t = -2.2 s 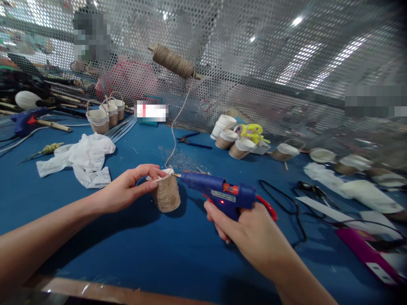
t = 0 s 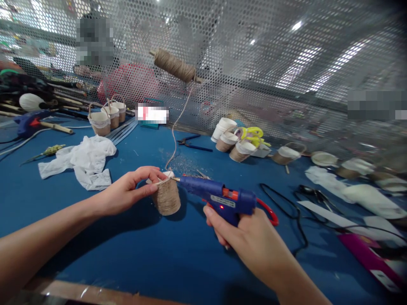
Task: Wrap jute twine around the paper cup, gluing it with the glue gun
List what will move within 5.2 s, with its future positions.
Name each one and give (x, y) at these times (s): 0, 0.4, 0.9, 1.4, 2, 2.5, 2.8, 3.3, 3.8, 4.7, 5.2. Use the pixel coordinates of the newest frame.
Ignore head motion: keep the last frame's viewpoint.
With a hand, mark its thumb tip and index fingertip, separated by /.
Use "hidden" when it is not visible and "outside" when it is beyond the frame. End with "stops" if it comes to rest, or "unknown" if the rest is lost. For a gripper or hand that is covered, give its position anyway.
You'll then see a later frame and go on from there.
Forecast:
twine-wrapped paper cup: (167, 196) (167, 195) (167, 196) (166, 204) (162, 226) (154, 226) (151, 235) (152, 248) (154, 248) (151, 249) (151, 241)
blue hot glue gun: (221, 197) (219, 192) (216, 185) (222, 160) (218, 173) stops
jute twine strand: (174, 134) (174, 134) (174, 134) (174, 134) (177, 144) (182, 145) (184, 145) (185, 147) (186, 147) (186, 149) (189, 150)
left hand: (159, 184)/(160, 190) (159, 184)/(158, 190) (160, 185)/(158, 189) (159, 192)/(156, 197) (159, 205)/(154, 210) (158, 201)/(152, 207) (156, 203)/(150, 210) (154, 213)/(150, 220) (152, 212)/(147, 220) (148, 213)/(148, 218) (153, 208)/(149, 213)
right hand: (204, 205)/(209, 215) (204, 201)/(210, 214) (203, 195)/(208, 210) (220, 165)/(221, 168) (174, 169)/(170, 189) (186, 203)/(191, 212) (185, 208)/(185, 208) (180, 220)/(172, 216) (182, 220)/(175, 216) (180, 225)/(173, 222) (188, 233)/(188, 232)

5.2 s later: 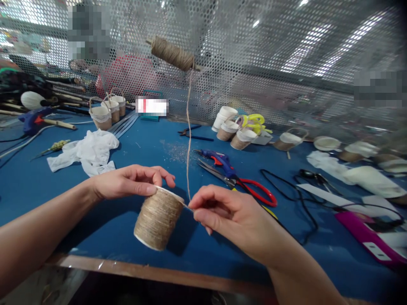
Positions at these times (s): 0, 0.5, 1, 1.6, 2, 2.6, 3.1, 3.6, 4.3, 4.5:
twine-wrapped paper cup: (158, 219) (157, 223) (157, 225) (171, 186) (170, 181) (167, 187) (169, 187) (172, 188) (174, 193) (171, 198)
jute twine strand: (189, 136) (188, 138) (187, 136) (184, 128) (181, 126) (172, 128) (173, 126) (176, 128) (187, 127) (187, 129)
left hand: (158, 191)/(155, 196) (154, 195)/(153, 200) (157, 195)/(156, 202) (184, 199)/(177, 181) (183, 197)/(174, 171) (169, 175)/(173, 173) (169, 178)/(172, 175) (180, 191)/(178, 178) (177, 199)/(177, 170) (178, 196)/(177, 194)
right hand: (192, 212)/(192, 211) (187, 206)/(184, 202) (183, 205)/(181, 209) (190, 184)/(187, 190) (189, 184)/(186, 188) (189, 188)/(183, 192) (190, 187)/(183, 191) (191, 184)/(189, 191) (191, 190)/(189, 196) (186, 192)/(184, 197)

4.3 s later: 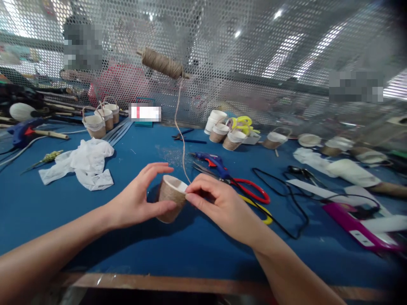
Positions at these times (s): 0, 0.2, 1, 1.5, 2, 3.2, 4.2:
twine-wrapped paper cup: (172, 197) (169, 203) (161, 201) (164, 201) (165, 188) (167, 191) (167, 192)
blue hot glue gun: (214, 163) (214, 163) (214, 163) (214, 159) (218, 173) (213, 194) (217, 193)
jute twine strand: (180, 133) (180, 134) (167, 127) stops
left hand: (174, 203)/(173, 174) (175, 201)/(174, 198) (161, 185)/(157, 191) (162, 188)/(159, 194) (159, 175)/(155, 180) (161, 179)/(159, 183) (160, 182)/(163, 182)
right hand: (187, 193)/(186, 199) (183, 196)/(181, 201) (217, 162)/(218, 158) (210, 160)/(211, 157) (206, 186)/(205, 191) (199, 203)/(206, 218) (203, 200)/(214, 220)

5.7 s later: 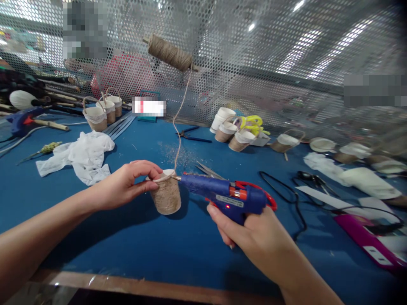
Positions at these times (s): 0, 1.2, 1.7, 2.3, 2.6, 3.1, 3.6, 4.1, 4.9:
blue hot glue gun: (227, 195) (229, 191) (226, 194) (224, 198) (221, 202) (228, 196) (229, 191) (229, 194) (224, 202)
right hand: (208, 204)/(219, 223) (209, 201)/(234, 237) (207, 202)/(228, 234) (205, 208)/(226, 240) (203, 210)/(225, 247) (210, 205)/(214, 215) (209, 201)/(221, 217) (210, 204)/(220, 221) (204, 211)/(227, 245)

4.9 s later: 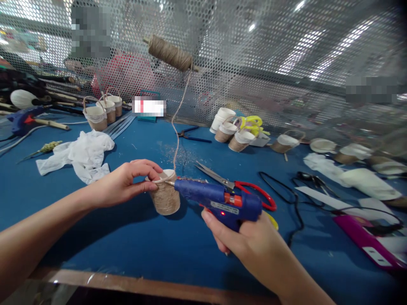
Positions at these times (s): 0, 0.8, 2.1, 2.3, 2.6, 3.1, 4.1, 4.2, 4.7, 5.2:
twine-wrapped paper cup: (165, 195) (165, 194) (159, 197) (160, 204) (159, 210) (156, 210) (155, 220) (157, 219) (161, 197) (161, 195)
blue hot glue gun: (222, 201) (225, 191) (219, 157) stops
jute twine strand: (173, 122) (173, 122) (173, 122) (173, 122) (177, 122) (194, 127) (191, 124) (191, 123) (191, 118) (192, 118)
left hand: (158, 184)/(159, 187) (157, 184)/(157, 189) (156, 181)/(160, 185) (156, 183)/(160, 190) (157, 186)/(158, 193) (157, 187)/(160, 191) (154, 186)/(154, 193) (155, 185)/(156, 191) (174, 205)/(172, 186) (173, 204)/(173, 180)
right hand: (203, 210)/(226, 245) (208, 202)/(228, 229) (215, 155)/(215, 154) (207, 152)/(205, 153) (176, 169)/(175, 182) (186, 189)/(192, 201) (181, 199)/(177, 200) (182, 198)/(181, 202) (180, 189)/(179, 193) (181, 189)/(179, 192)

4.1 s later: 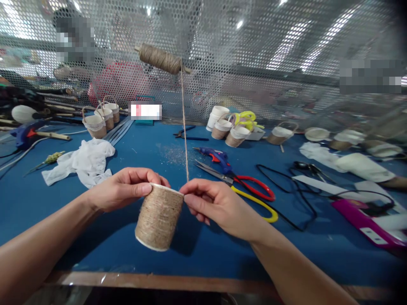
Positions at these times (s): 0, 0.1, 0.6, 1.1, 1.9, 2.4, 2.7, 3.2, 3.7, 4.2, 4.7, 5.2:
twine-wrapped paper cup: (159, 217) (161, 216) (164, 196) (163, 194) (172, 188) (169, 189) (168, 193) (169, 190) (173, 234) (167, 263) (162, 261) (170, 204)
jute twine strand: (184, 127) (185, 126) (185, 121) (186, 121) (191, 116) (188, 118) (187, 123) (191, 120) (194, 133) (169, 149) (152, 158) (143, 143)
spool of jute twine: (160, 59) (160, 59) (160, 59) (160, 59) (160, 59) (160, 59) (160, 59) (160, 59) (161, 57) (160, 45) stops
left hand: (156, 187)/(156, 193) (157, 185)/(158, 191) (176, 202)/(174, 186) (175, 202)/(174, 180) (148, 161)/(148, 176) (173, 194)/(174, 189) (172, 191)/(172, 192) (166, 188)/(168, 191) (174, 218)/(171, 220) (172, 246)/(166, 249) (171, 238)/(164, 239) (168, 184)/(162, 189)
right hand: (182, 196)/(179, 198) (183, 195)/(183, 199) (181, 187)/(180, 191) (182, 187)/(180, 191) (187, 185)/(183, 191) (182, 189)/(179, 194) (180, 190)/(174, 192) (193, 177)/(183, 170) (191, 110)/(184, 109) (172, 173)/(166, 186) (162, 173)/(163, 172) (172, 137)/(175, 147)

